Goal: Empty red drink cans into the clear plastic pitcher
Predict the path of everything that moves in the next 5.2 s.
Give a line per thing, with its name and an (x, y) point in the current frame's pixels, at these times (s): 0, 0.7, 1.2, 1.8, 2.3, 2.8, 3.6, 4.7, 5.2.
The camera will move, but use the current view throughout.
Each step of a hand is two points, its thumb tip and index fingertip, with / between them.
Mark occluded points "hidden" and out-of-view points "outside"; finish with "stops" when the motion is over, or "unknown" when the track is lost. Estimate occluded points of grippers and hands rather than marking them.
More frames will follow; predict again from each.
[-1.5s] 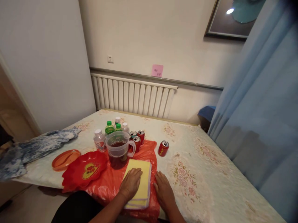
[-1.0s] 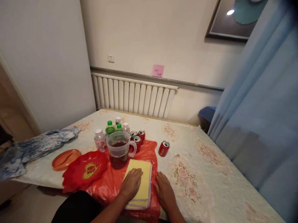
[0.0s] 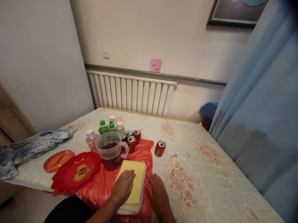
red drink can: (131, 144) (131, 144) (131, 144) (131, 144) (131, 144) (133, 151) (139, 169) (133, 192) (129, 195)
left hand: (130, 181)/(136, 175) (130, 182)/(137, 176) (129, 183)/(136, 177) (128, 183)/(135, 177) (128, 184)/(135, 178) (128, 183)/(135, 178) (125, 173)/(133, 171) (125, 201)/(130, 193) (126, 204)/(128, 197)
right hand: (150, 187)/(149, 177) (150, 189)/(150, 179) (152, 184)/(153, 177) (136, 154)/(139, 146) (129, 145)/(135, 137) unknown

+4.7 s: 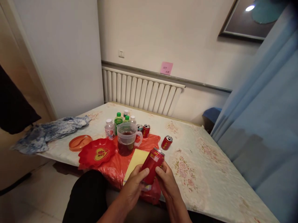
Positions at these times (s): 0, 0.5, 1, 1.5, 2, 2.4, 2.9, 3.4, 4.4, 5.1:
red drink can: (152, 166) (150, 168) (149, 168) (149, 169) (148, 169) (147, 170) (146, 171) (144, 172) stops
left hand: (149, 169)/(150, 166) (150, 171)/(148, 169) (150, 173)/(146, 165) (149, 171)/(149, 165) (149, 171)/(147, 164) (149, 172)/(148, 165) (148, 172)/(146, 162) (149, 173)/(146, 162) stops
right hand: (156, 167)/(153, 157) (154, 168)/(152, 159) (151, 170)/(149, 161) (151, 172)/(150, 157) (151, 169)/(150, 156) (150, 171)/(152, 156) (150, 171)/(150, 158) (149, 172)/(149, 160) (147, 173)/(148, 162) (148, 175)/(148, 163)

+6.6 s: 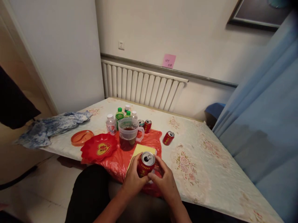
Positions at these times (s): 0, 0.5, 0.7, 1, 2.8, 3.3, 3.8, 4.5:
red drink can: (145, 165) (149, 168) (150, 170) (148, 173) (138, 154) (137, 155) (136, 155) (137, 142)
clear plastic pitcher: (128, 134) (128, 134) (128, 134) (128, 134) hidden (117, 129) (127, 120) (146, 139)
left hand: (149, 174)/(142, 154) (149, 179)/(147, 157) (147, 184)/(150, 159) (143, 187)/(150, 160) (131, 164)/(140, 151) (130, 165)/(140, 152) (130, 164)/(140, 152) (133, 150)/(139, 138)
right hand: (150, 175)/(152, 155) (152, 175)/(154, 155) (153, 178)/(153, 156) (156, 177)/(153, 157) unknown

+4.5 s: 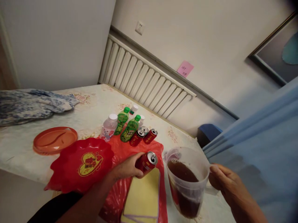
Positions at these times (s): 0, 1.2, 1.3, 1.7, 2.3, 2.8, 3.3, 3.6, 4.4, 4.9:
clear plastic pitcher: (187, 181) (178, 181) (178, 181) (178, 181) (178, 180) (178, 180) (178, 181) (178, 181) (176, 181) (174, 180)
right hand: (209, 164)/(215, 182) (194, 163)/(204, 177) (194, 163)/(203, 176) (193, 163)/(204, 176) (194, 164)/(204, 175) (193, 163)/(204, 176) (193, 163)/(203, 176) (192, 164)/(203, 176) (191, 164)/(201, 177) (191, 166)/(201, 180)

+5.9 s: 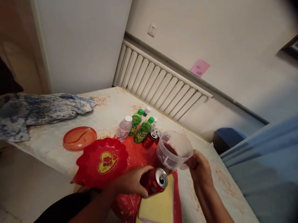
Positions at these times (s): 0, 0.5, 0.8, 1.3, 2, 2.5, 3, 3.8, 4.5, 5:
red drink can: (154, 181) (154, 185) (160, 183) (174, 179) (181, 173) (183, 171) (188, 173) (206, 169) (205, 165) (204, 164)
clear plastic pitcher: (171, 154) (152, 145) (150, 147) (151, 144) stops
left hand: (147, 199)/(157, 171) (149, 209)/(159, 181) (151, 207)/(161, 179) (159, 197)/(169, 174) (168, 191)/(174, 169) (169, 189)/(172, 166) (169, 191)/(174, 167) (169, 185)/(170, 176) stops
right hand: (193, 151)/(197, 162) (170, 144)/(173, 153) (170, 146)/(170, 154) (179, 184)/(178, 175) (171, 184)/(174, 176) (173, 182)/(176, 175) (172, 187)/(176, 174) (196, 173)/(201, 173) (191, 169)/(196, 169) (191, 169)/(195, 168)

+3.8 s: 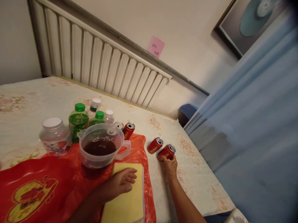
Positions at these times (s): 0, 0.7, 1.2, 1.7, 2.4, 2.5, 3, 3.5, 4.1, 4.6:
red drink can: (128, 131) (128, 131) (128, 131) (128, 131) (128, 131) (128, 131) (128, 131) (127, 129) (145, 157) (131, 185)
left hand: (132, 187)/(136, 173) (132, 188)/(136, 174) (132, 187)/(136, 174) (133, 188)/(136, 174) (132, 187)/(137, 174) (132, 188)/(136, 175) (130, 193)/(136, 177) (125, 196)/(133, 178) (129, 191)/(132, 169) (124, 208)/(134, 181)
right hand: (163, 155)/(168, 153) (159, 153)/(164, 151) (159, 153)/(163, 150) (159, 153)/(164, 150) (161, 154)/(168, 151) (163, 157)/(169, 155) (141, 143)/(144, 137) (124, 131)/(128, 124) (149, 157)/(154, 143) (134, 191)/(137, 165)

